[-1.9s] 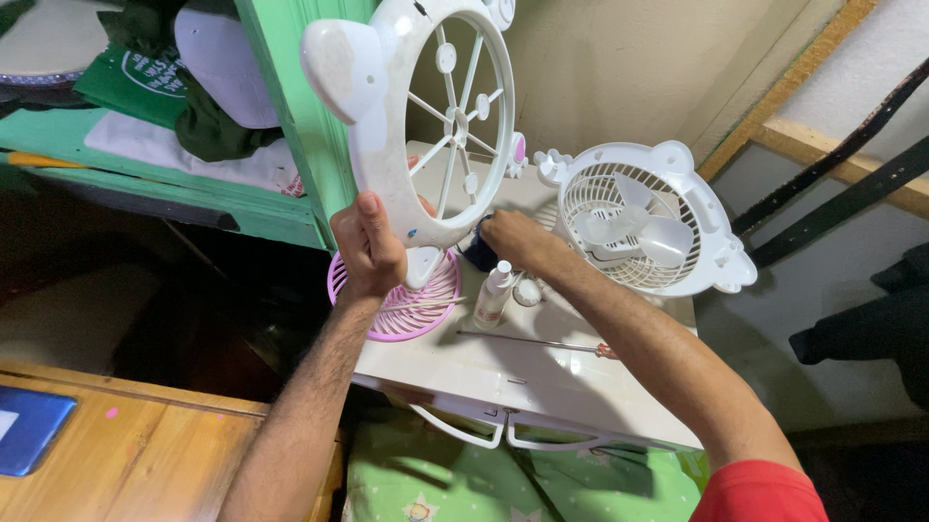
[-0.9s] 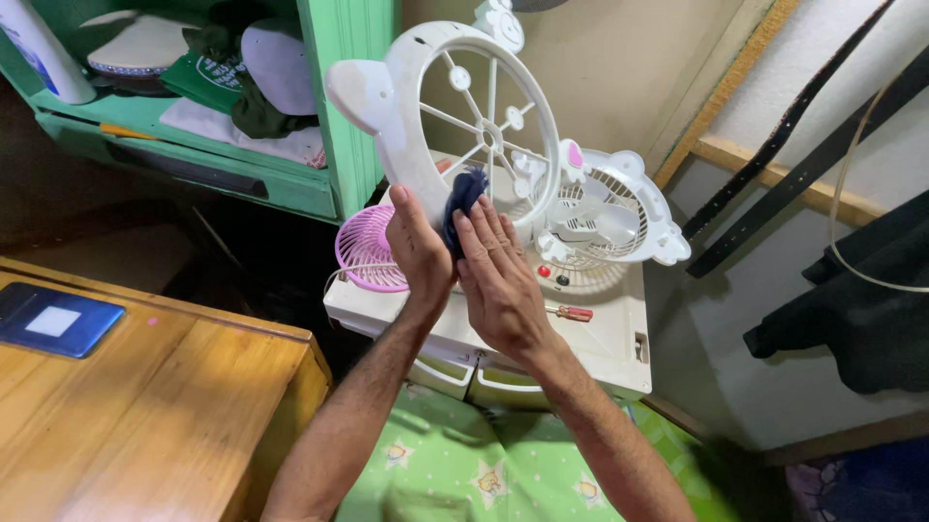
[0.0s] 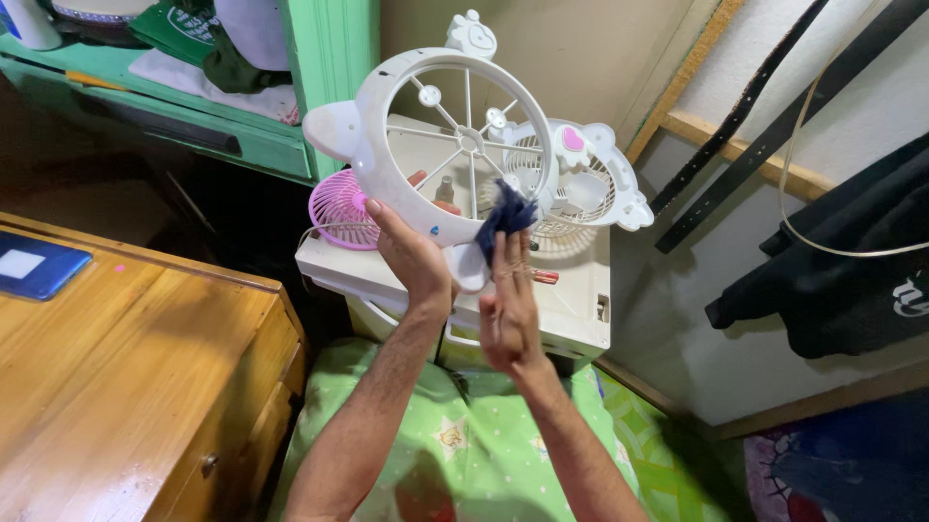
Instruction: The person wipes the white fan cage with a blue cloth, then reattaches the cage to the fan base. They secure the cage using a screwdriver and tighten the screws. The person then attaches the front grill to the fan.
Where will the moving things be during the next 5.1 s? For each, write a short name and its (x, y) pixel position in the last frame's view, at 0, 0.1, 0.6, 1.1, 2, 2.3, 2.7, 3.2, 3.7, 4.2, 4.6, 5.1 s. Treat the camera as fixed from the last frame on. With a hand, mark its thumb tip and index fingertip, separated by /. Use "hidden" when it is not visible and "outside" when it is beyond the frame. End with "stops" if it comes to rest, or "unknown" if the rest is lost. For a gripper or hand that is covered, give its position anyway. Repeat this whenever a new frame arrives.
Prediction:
white spoked fan cage with ears and paws: (464, 142) (467, 139) (506, 156) (521, 174) (537, 247) (536, 239) (524, 249) (508, 222) (531, 233) (537, 246) (566, 237) (568, 195)
dark blue cloth: (505, 219) (475, 238) (580, 194) (481, 228) (503, 135) (465, 151) (521, 142) (553, 158) (609, 157) (623, 179) (667, 175) (650, 206)
left hand: (368, 204)/(420, 175) (368, 202)/(421, 175) (397, 206)/(451, 186) (413, 213)/(466, 198) (449, 222)/(491, 256) (439, 211)/(480, 253) (420, 212)/(470, 238) (399, 199)/(451, 220) (422, 197)/(469, 222) (425, 201)/(472, 229) (462, 207)/(503, 230) (454, 195)/(500, 208)
right hand: (487, 290)/(503, 233) (467, 320)/(473, 261) (577, 225)/(588, 190) (496, 283)/(478, 257) (506, 156)/(508, 129) (474, 211)/(468, 177) (533, 178)/(536, 146) (572, 195)/(568, 181) (626, 173)/(634, 150) (646, 166)/(634, 184) (690, 181)/(703, 166) (646, 227)/(650, 215)

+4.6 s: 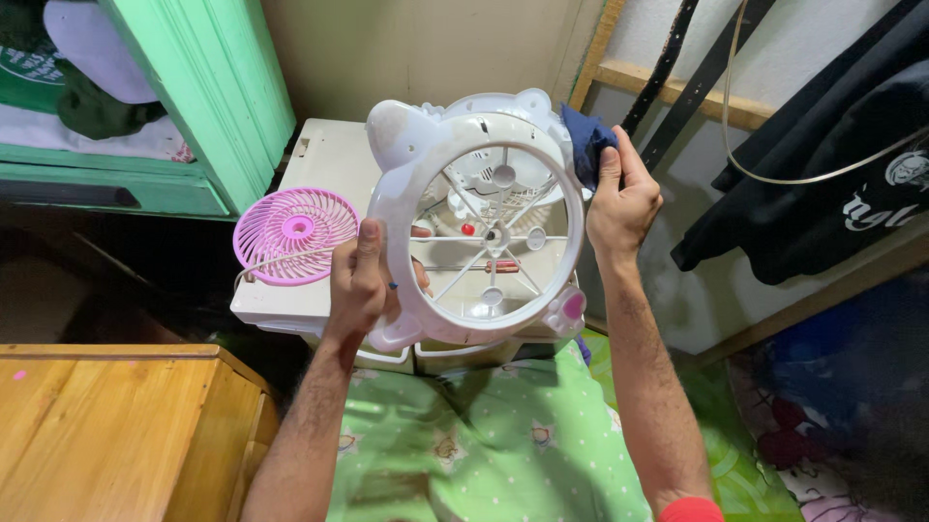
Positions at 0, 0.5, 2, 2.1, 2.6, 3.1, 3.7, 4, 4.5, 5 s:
white spoked fan cage with ears and paws: (488, 232) (480, 186) (459, 144) (460, 146) (485, 165) (473, 179) (468, 213) (476, 220) (476, 229) (491, 227)
dark blue cloth: (586, 144) (576, 178) (530, 205) (509, 222) (472, 255) (529, 233) (476, 233) (496, 191) (514, 208) (472, 208)
left hand: (364, 222)/(422, 235) (352, 212)/(414, 212) (343, 199)/(399, 181) (350, 200)/(405, 182) (389, 219)/(431, 201) (370, 228)/(420, 215) (374, 243)/(425, 239) (376, 245)/(427, 245) (372, 239)/(424, 245) (395, 238)/(441, 255)
right hand: (609, 146)/(622, 127) (574, 202)/(578, 188) (538, 243)/(544, 216) (522, 262)/(525, 235) (482, 278)/(487, 256) (562, 224)/(554, 209) (496, 237)/(494, 223) (513, 218)/(514, 203) (527, 226)/(524, 212) (483, 237)/(479, 223)

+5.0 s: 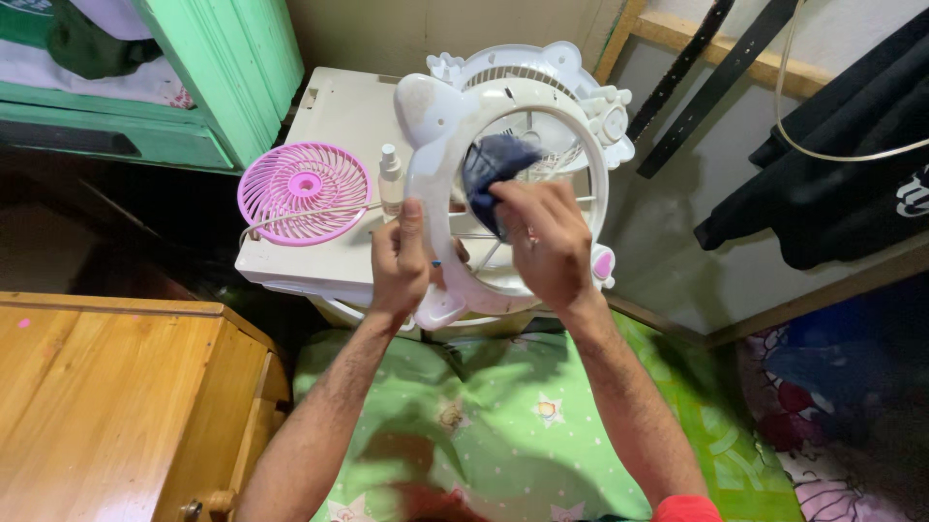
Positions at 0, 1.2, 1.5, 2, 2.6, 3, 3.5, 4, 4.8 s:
white spoked fan cage with ears and paws: (514, 196) (521, 162) (516, 144) (428, 89) (311, 76) (354, 65) (460, 39) (517, 36) (518, 71)
dark blue cloth: (496, 174) (518, 146) (533, 147) (534, 142) (430, 238) (439, 261) stops
left hand: (409, 204)/(457, 224) (418, 151)/(457, 167) (397, 150)/(441, 152) (293, 130)/(341, 116) (167, 136)/(223, 110) (226, 105)/(282, 91) (384, 56)/(406, 67) (432, 61)/(450, 68) (436, 102)/(434, 98)
right hand: (505, 207)/(502, 191) (525, 163)/(529, 148) (552, 162)/(552, 147) (556, 171)/(562, 158) (445, 238)/(442, 225) (459, 198)/(458, 181) (450, 202)/(469, 103) (476, 180)/(498, 92) (466, 183)/(489, 110)

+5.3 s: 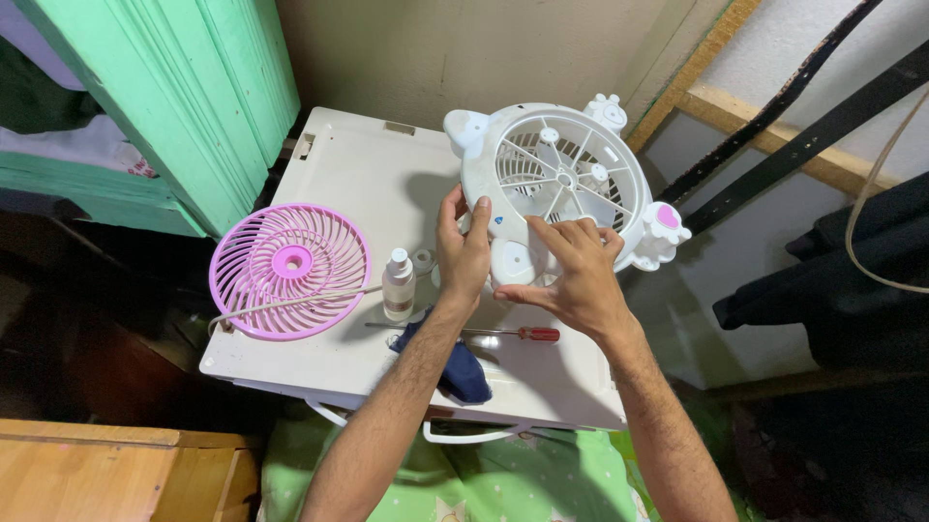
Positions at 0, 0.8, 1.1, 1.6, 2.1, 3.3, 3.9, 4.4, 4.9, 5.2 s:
white spoked fan cage with ears and paws: (562, 180) (563, 183) (565, 180) (574, 180) (583, 157) (609, 141) (606, 159) (602, 168) (602, 166) (612, 172)
left hand: (485, 203)/(475, 185) (469, 201)/(468, 179) (476, 203)/(469, 180) (476, 205)/(471, 184) (491, 190)/(500, 177) (547, 228)/(550, 203) (568, 248)/(556, 221) (578, 255)/(568, 228) (498, 240)/(492, 228) (492, 247)/(483, 235)
right hand: (500, 304)/(529, 222) (509, 310)/(536, 227) (513, 307)/(538, 223) (515, 310)/(541, 223) (577, 324)/(581, 233) (666, 259)/(648, 215) (595, 326)/(610, 238) (585, 312)/(602, 236) (579, 305)/(591, 234) (569, 299)/(590, 230)

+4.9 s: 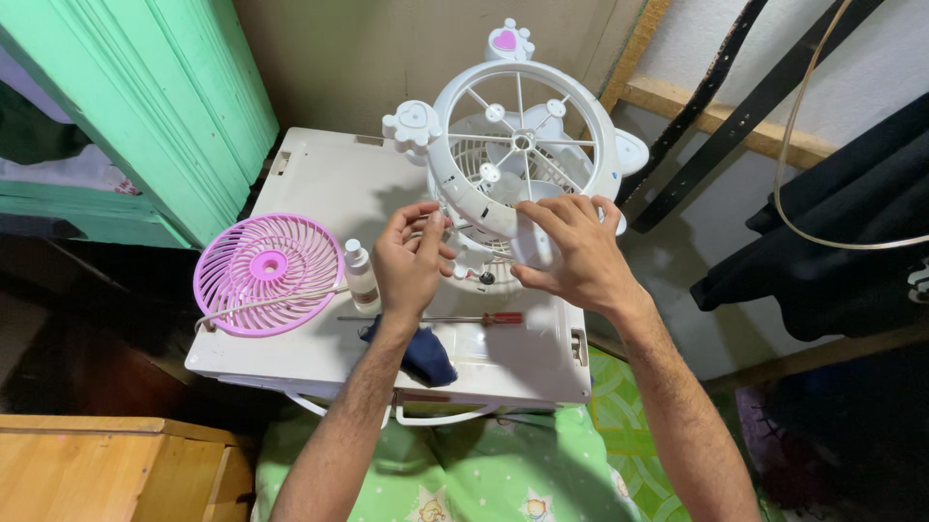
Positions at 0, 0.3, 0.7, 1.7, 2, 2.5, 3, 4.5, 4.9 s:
white spoked fan cage with ears and paws: (524, 144) (534, 148) (515, 168) (510, 158) (502, 162) (511, 166) (510, 157) (515, 172) (515, 173)
left hand: (438, 218)/(436, 209) (436, 227)/(430, 218) (439, 225)/(438, 220) (435, 213)/(438, 207) (442, 202)/(440, 202) (432, 210)/(403, 193) (447, 222)/(424, 206) (490, 277)/(455, 224) (487, 278)/(456, 223)
right hand: (518, 275)/(520, 206) (507, 270)/(521, 204) (468, 273)/(491, 212) (481, 272)/(494, 212) (531, 277)/(520, 219) (576, 263)/(554, 219) (530, 265)/(533, 217) (546, 262)/(547, 224) (548, 264)/(548, 224)

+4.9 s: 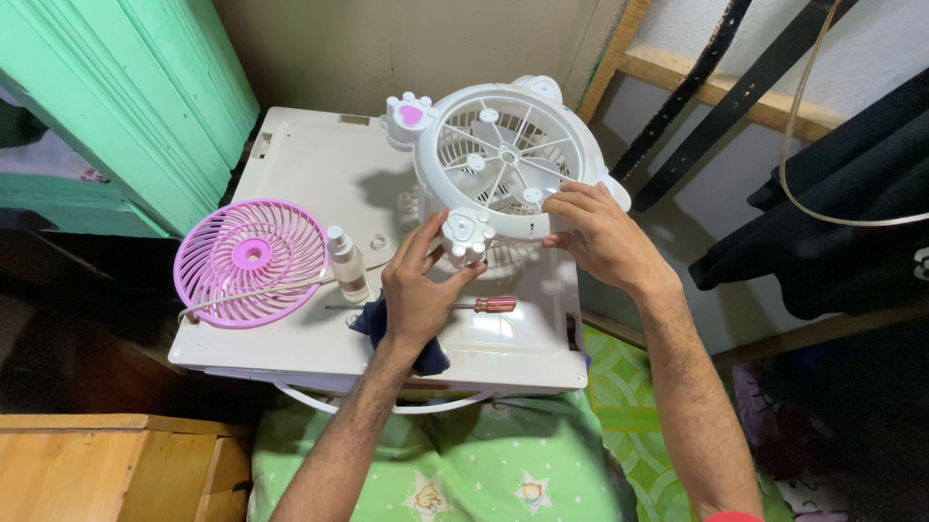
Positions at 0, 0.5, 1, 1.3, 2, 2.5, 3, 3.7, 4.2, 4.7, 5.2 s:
white spoked fan cage with ears and paws: (508, 157) (510, 158) (514, 160) (512, 160) (513, 160) (512, 157) (508, 156) (508, 154) (504, 156) (502, 156) (489, 153)
left hand: (481, 266)/(448, 210) (483, 272)/(456, 216) (481, 273)/(463, 224) (481, 276)/(465, 227) (484, 274)/(456, 216) (467, 235)/(456, 224) (471, 236)/(458, 227) (473, 242)/(463, 231) (469, 243)/(457, 231) (475, 241)/(463, 245) (477, 253)/(462, 254)
right hand: (544, 251)/(544, 209) (549, 248)/(546, 208) (551, 250)/(549, 210) (548, 248)/(533, 213) (552, 249)/(532, 214) (546, 248)/(535, 212) (548, 236)/(533, 209) (548, 243)/(532, 212) (531, 244)/(521, 202) (533, 248)/(519, 200) (460, 224)/(466, 195)

